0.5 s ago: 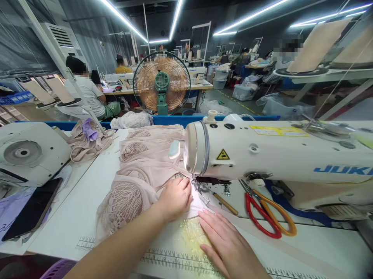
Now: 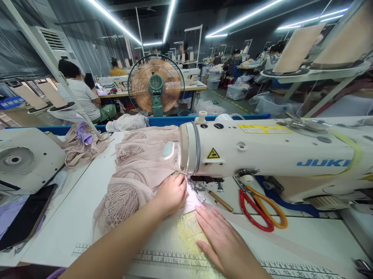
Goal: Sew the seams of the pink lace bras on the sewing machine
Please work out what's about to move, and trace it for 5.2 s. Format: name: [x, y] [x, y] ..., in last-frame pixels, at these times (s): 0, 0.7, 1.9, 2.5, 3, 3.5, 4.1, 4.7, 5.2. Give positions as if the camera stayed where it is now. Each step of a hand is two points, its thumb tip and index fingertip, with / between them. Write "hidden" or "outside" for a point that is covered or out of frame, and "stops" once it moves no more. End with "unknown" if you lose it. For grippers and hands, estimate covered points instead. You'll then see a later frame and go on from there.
pink lace bra: [140, 180] [143, 179] [143, 165] [147, 142] stops
pink lace bra: hidden hidden hidden hidden [143, 251] [138, 220] [139, 204] [141, 203] [140, 198]
left hand: [186, 191]/[185, 188] [181, 210]/[191, 204] [134, 209]/[138, 198] unknown
right hand: [199, 236]/[193, 213] [187, 228]/[189, 205] unknown

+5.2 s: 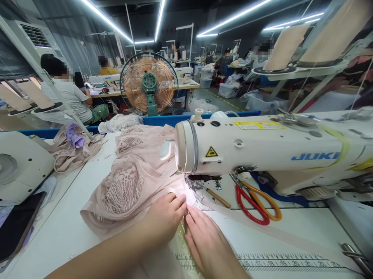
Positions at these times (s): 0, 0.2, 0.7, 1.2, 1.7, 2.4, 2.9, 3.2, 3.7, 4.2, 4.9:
pink lace bra: [137, 201] [136, 200] [136, 194] [133, 191] [134, 200] [139, 212] [138, 201] [133, 196] [134, 193] [136, 192] [135, 184]
left hand: [179, 218]/[186, 209] [179, 209]/[186, 203] [179, 193]/[184, 188] [175, 182]/[178, 179] [110, 216]/[125, 202] [143, 180]/[149, 180] [178, 167]/[177, 165] [182, 208]/[186, 198] [184, 202]/[185, 191] [183, 199]/[185, 192] [180, 188]/[179, 189]
right hand: [190, 231]/[184, 215] [188, 226]/[183, 211] [180, 218]/[179, 203] [159, 251]/[163, 262] [189, 270]/[177, 273] [202, 216]/[194, 219] [175, 229]/[172, 204] [178, 228]/[173, 203] [196, 240]/[191, 217] [197, 243]/[191, 220] [189, 229]/[184, 208]

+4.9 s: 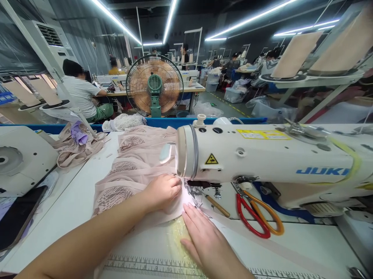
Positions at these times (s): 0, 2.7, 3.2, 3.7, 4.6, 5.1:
pink lace bra: [134, 184] [141, 150] stops
pink lace bra: hidden hidden hidden [125, 226] [122, 208] [123, 206]

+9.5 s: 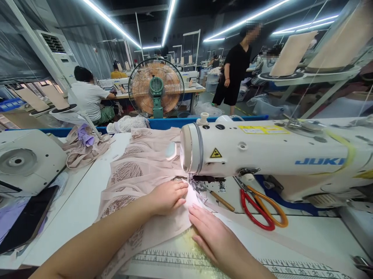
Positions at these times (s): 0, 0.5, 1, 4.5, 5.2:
pink lace bra: [137, 194] [139, 192] [140, 191] [147, 147] [147, 147]
pink lace bra: hidden hidden hidden outside [133, 202]
left hand: [185, 202]/[188, 192] [186, 198]/[188, 190] [184, 189]/[185, 186] [127, 250]/[137, 243] [179, 214]/[187, 203]
right hand: [195, 233]/[187, 216] [206, 236]/[197, 220] [198, 230]/[192, 211] unknown

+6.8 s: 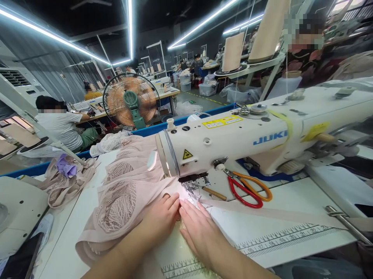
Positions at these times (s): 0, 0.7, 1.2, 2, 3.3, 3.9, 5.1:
pink lace bra: [128, 217] [127, 211] [126, 217] [139, 243] [132, 215] [133, 215] [134, 209]
left hand: [177, 213]/[183, 202] [171, 199]/[176, 190] [152, 212]/[158, 202] [112, 210]/[113, 216] [179, 231]/[180, 210] [178, 223]/[180, 209] [186, 207]/[182, 196]
right hand: [182, 226]/[177, 209] [184, 238]/[178, 223] outside [204, 238]/[199, 246] [201, 265]/[184, 241] [194, 260]/[187, 241] [197, 250]/[192, 229]

